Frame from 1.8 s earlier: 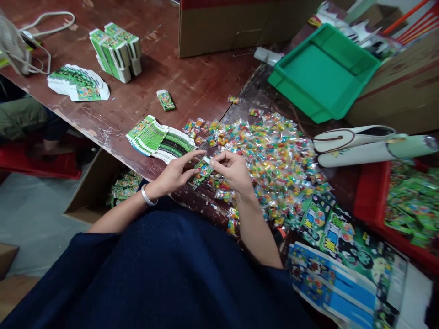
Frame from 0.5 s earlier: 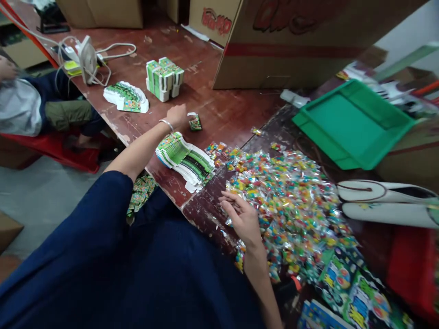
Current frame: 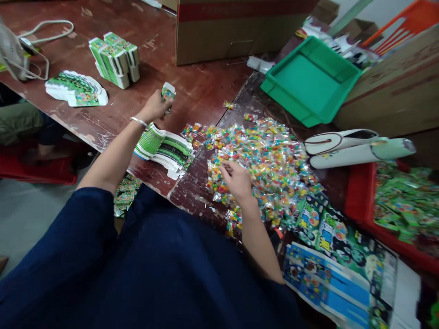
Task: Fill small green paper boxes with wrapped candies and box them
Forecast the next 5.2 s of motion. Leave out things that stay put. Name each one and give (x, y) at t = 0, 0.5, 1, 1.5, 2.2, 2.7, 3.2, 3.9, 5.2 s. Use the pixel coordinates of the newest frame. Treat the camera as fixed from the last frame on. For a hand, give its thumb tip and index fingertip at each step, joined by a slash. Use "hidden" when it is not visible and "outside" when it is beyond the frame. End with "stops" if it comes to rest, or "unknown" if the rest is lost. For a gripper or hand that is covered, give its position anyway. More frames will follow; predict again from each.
small green paper box: (167, 95) (179, 128) (192, 165) (195, 175) (197, 173) (200, 171) (198, 178) (192, 179) hidden
small green paper box: hidden (172, 115) (172, 115) (172, 115) (172, 115) (172, 115) (172, 115) (172, 115) (166, 104)
wrapped candy: hidden (197, 142) (207, 149) (202, 166) hidden hidden hidden hidden hidden
right hand: (218, 166)/(216, 162) (199, 149)/(195, 146) (215, 155)/(206, 152) (205, 170)/(198, 167) (202, 166)/(198, 157) (207, 170)/(208, 163) (203, 168)/(207, 169) (203, 171)/(199, 169) (223, 179)/(221, 175)

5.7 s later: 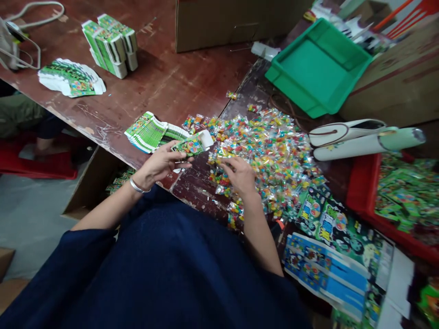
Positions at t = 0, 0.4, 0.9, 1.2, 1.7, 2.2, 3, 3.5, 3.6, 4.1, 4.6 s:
small green paper box: (193, 145) (208, 167) (217, 168) (215, 164) (215, 164) (214, 171) (214, 168) (210, 162) (205, 163) hidden hidden
wrapped candy: (215, 160) (235, 160) (223, 159) hidden hidden hidden hidden hidden hidden hidden hidden
left hand: (187, 154)/(186, 149) (207, 181)/(211, 168) (213, 179)/(213, 167) (212, 174)/(210, 152) (212, 174)/(209, 151) (214, 171)/(205, 155) (209, 173)/(216, 154) (211, 162)/(207, 147) (206, 164)/(203, 149) (144, 132)/(148, 122) unknown
right hand: (219, 163)/(219, 163) (241, 154)/(242, 158) (231, 159)/(228, 160) (220, 164)/(221, 155) (217, 166)/(222, 153) (219, 161)/(222, 157) (217, 157)/(219, 162) (200, 177)/(209, 145) (195, 179)/(206, 146) (209, 170)/(210, 154) (224, 154)/(221, 149)

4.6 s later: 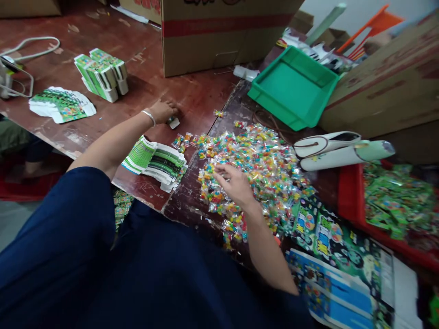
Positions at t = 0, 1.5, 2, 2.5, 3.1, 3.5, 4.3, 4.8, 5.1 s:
small green paper box: hidden (190, 190) (199, 204) (193, 207) (170, 209) hidden hidden hidden hidden
small green paper box: hidden hidden hidden hidden hidden (129, 150) (169, 173) (189, 187) (187, 186)
right hand: (212, 172)/(210, 168) (204, 172)/(200, 162) (202, 178)/(207, 171) (199, 176)/(205, 177) (198, 189)/(194, 179) (198, 189)/(196, 184) (191, 178)/(194, 171) (197, 189)/(193, 179) (196, 191)/(194, 179)

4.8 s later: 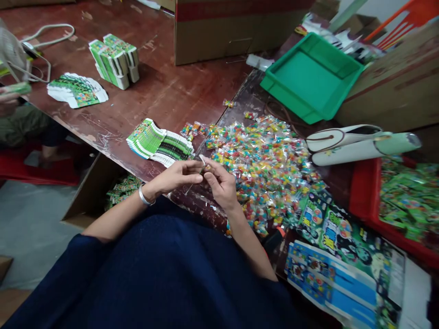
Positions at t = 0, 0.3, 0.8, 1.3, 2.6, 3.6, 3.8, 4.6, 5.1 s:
small green paper box: (198, 170) (196, 169) (201, 164) (204, 166) (192, 181) (192, 162) (199, 163) (198, 159) (197, 171)
wrapped candy: hidden hidden hidden hidden hidden (214, 138) (205, 153) hidden hidden
left hand: (204, 180)/(211, 169) (198, 170)/(207, 169) (203, 167)/(201, 170) (205, 171)/(204, 153) (195, 177)/(194, 168) (189, 167)/(191, 162) (197, 169)/(200, 163) (194, 167)/(190, 147) (200, 171)/(191, 157)
right hand: (206, 172)/(202, 164) (204, 174)/(202, 163) (207, 169)/(213, 163) (210, 164)/(212, 156) (200, 167)/(200, 170) (216, 139)/(220, 136) (208, 147)/(214, 147) (213, 150)/(208, 147) (203, 158)/(206, 155)

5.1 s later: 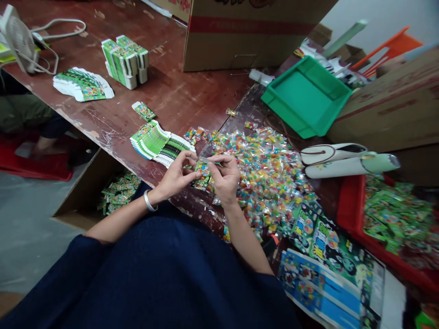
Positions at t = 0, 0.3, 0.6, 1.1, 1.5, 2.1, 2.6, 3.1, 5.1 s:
small green paper box: (202, 175) (200, 174) (201, 174) (150, 185) hidden hidden hidden hidden hidden
small green paper box: (144, 111) (144, 111) (144, 111) (144, 111) (146, 112) (163, 114) (203, 170) (205, 172) hidden
wrapped candy: hidden hidden hidden hidden hidden (215, 170) (229, 163) (210, 166) hidden
left hand: (205, 175)/(197, 161) (202, 174)/(196, 157) (200, 175)/(201, 158) (155, 184)/(163, 179) (151, 111)/(137, 102) (167, 116)/(163, 111) (201, 175)/(199, 170) (203, 177)/(203, 170) (136, 180)/(144, 174)
right hand: (209, 163)/(212, 160) (205, 162)/(208, 165) (206, 161)/(210, 166) (218, 171)/(217, 161) (214, 170)/(212, 168) (215, 172)/(213, 167) (232, 163)/(235, 157) (214, 169)/(211, 169) (227, 170)/(224, 169)

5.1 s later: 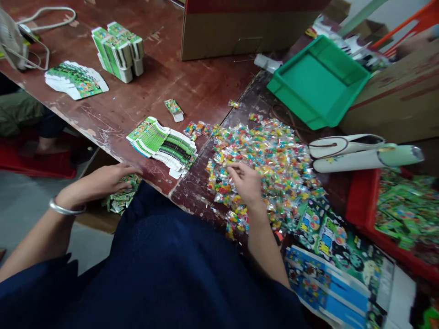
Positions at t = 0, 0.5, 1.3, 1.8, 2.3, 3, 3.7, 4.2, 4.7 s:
small green paper box: (174, 110) (174, 109) (202, 153) (207, 159) (209, 165) (204, 172) (176, 174) hidden hidden
wrapped candy: hidden (211, 171) (219, 155) hidden hidden hidden hidden hidden hidden
left hand: (134, 180)/(142, 173) (172, 104)/(180, 102) (196, 162)/(196, 158) (206, 167)/(205, 149) (212, 170)/(207, 156) (206, 173)/(199, 159) (178, 178)/(180, 170) (146, 130)/(137, 129) unknown
right hand: (228, 166)/(226, 166) (212, 167)/(209, 167) (224, 149)/(226, 149) (211, 157)/(208, 158) (213, 166)/(220, 148) (209, 163)/(212, 166) (222, 166)/(219, 157) (211, 164)/(209, 162) (209, 169)/(206, 167)

